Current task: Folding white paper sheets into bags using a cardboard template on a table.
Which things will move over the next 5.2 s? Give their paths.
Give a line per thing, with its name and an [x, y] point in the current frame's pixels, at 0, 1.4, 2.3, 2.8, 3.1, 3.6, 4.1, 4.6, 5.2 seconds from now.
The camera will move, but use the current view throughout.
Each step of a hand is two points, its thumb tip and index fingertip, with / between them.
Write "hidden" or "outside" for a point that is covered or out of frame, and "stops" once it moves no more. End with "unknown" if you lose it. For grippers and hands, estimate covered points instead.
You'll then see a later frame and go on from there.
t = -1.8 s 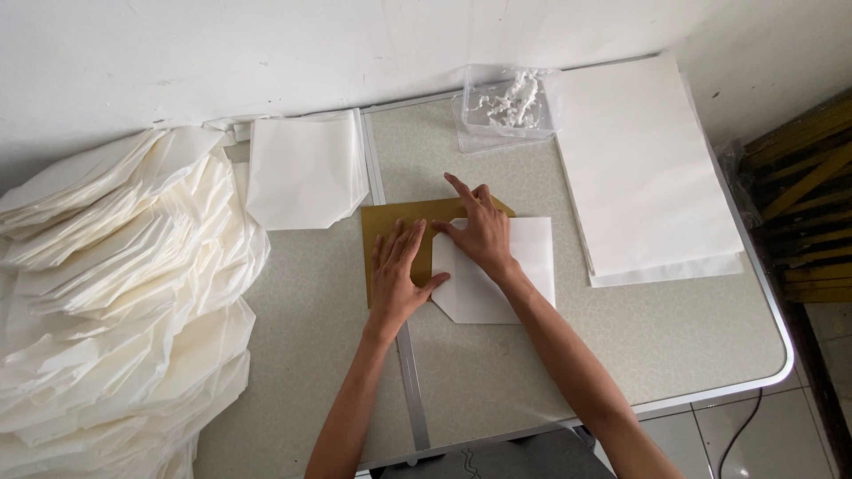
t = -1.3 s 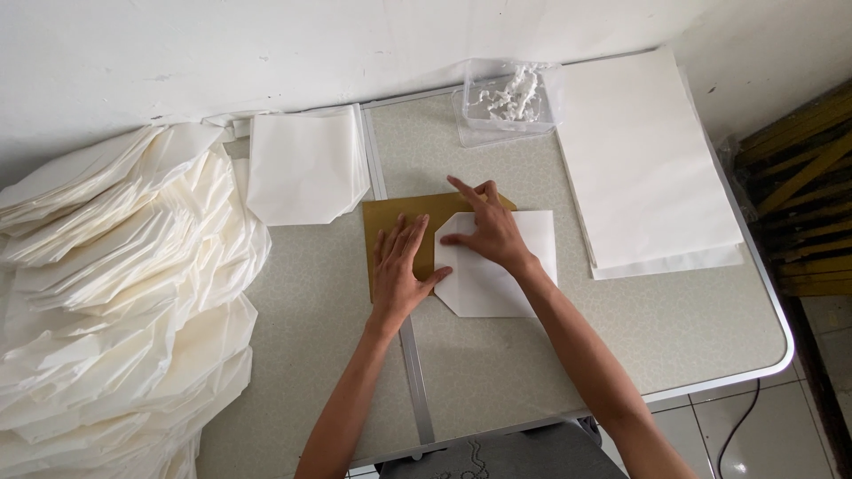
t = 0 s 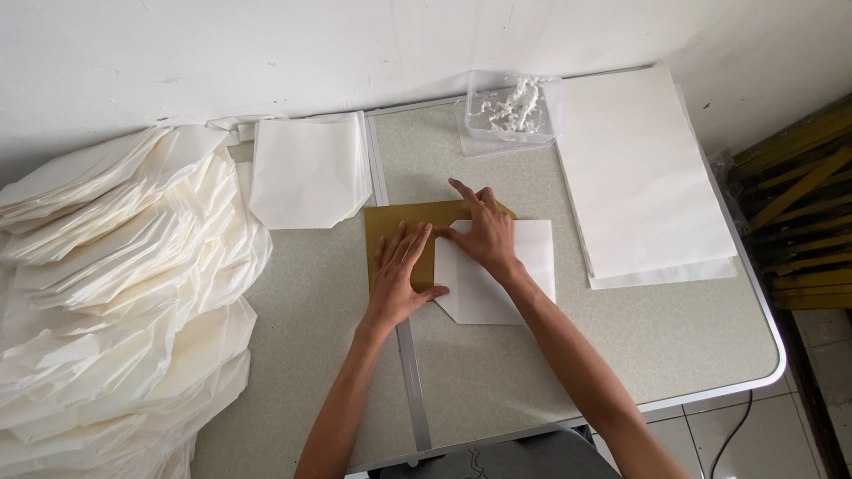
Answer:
left hand: [453, 293]/[430, 226] [453, 292]/[433, 230] [453, 290]/[437, 243] [453, 288]/[435, 236] [453, 291]/[431, 230] [454, 291]/[421, 220] [453, 292]/[424, 221] [452, 292]/[441, 245] [453, 291]/[431, 226]
right hand: [435, 231]/[452, 182] [449, 222]/[460, 181] [438, 238]/[449, 184] [455, 225]/[460, 180] [443, 251]/[451, 191] [429, 262]/[441, 205] [432, 261]/[447, 200] [442, 242]/[448, 198] [445, 223]/[458, 168]

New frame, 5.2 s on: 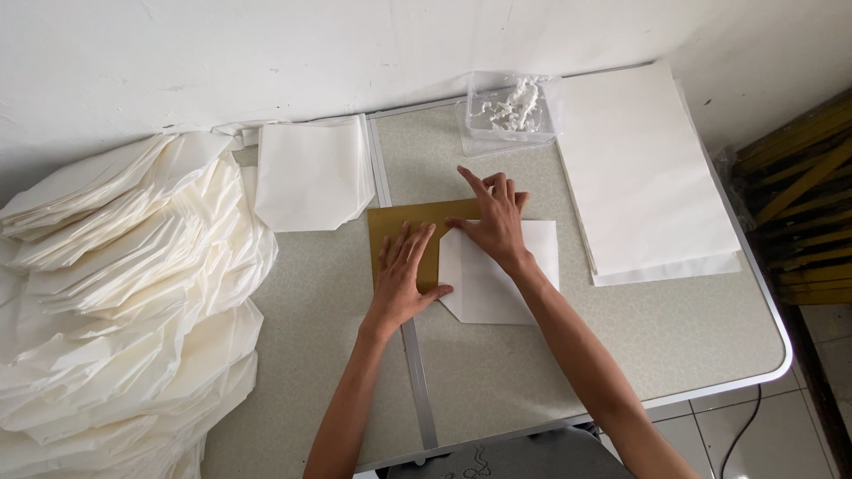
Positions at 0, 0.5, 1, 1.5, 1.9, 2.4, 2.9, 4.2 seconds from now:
left hand: [456, 290]/[433, 226] [457, 290]/[433, 227] [458, 290]/[434, 227] [456, 291]/[435, 227] [456, 290]/[435, 228] [456, 290]/[435, 226] [455, 291]/[435, 227] [441, 262]/[428, 233]
right hand: [448, 222]/[460, 168] [433, 269]/[447, 206] [435, 248]/[443, 194] [434, 269]/[445, 199] [431, 236]/[449, 172] [438, 276]/[455, 208] [447, 226]/[466, 161] [449, 287]/[441, 244]

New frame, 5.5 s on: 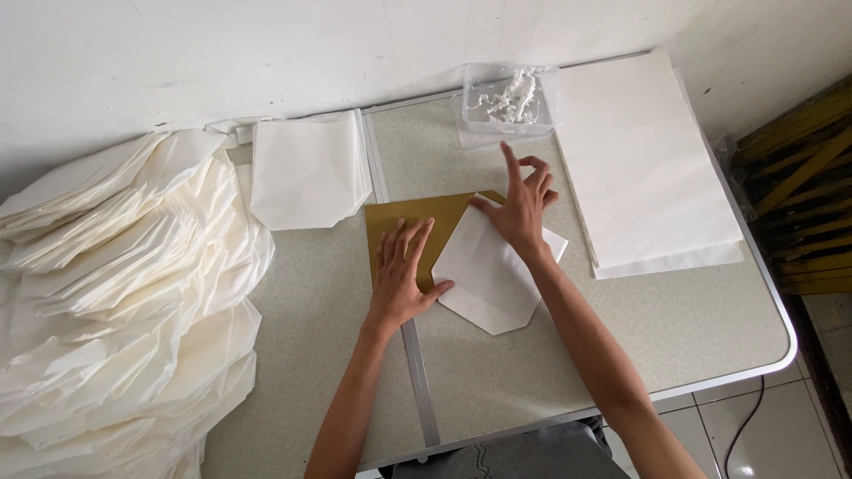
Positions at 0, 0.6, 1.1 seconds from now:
folded white paper bag: [494, 265] [479, 250] [463, 229]
left hand: [455, 285]/[433, 222] [439, 259]/[431, 228] [458, 272]/[435, 227]
right hand: [468, 203]/[503, 146] [452, 268]/[450, 232] [457, 266]/[457, 224]

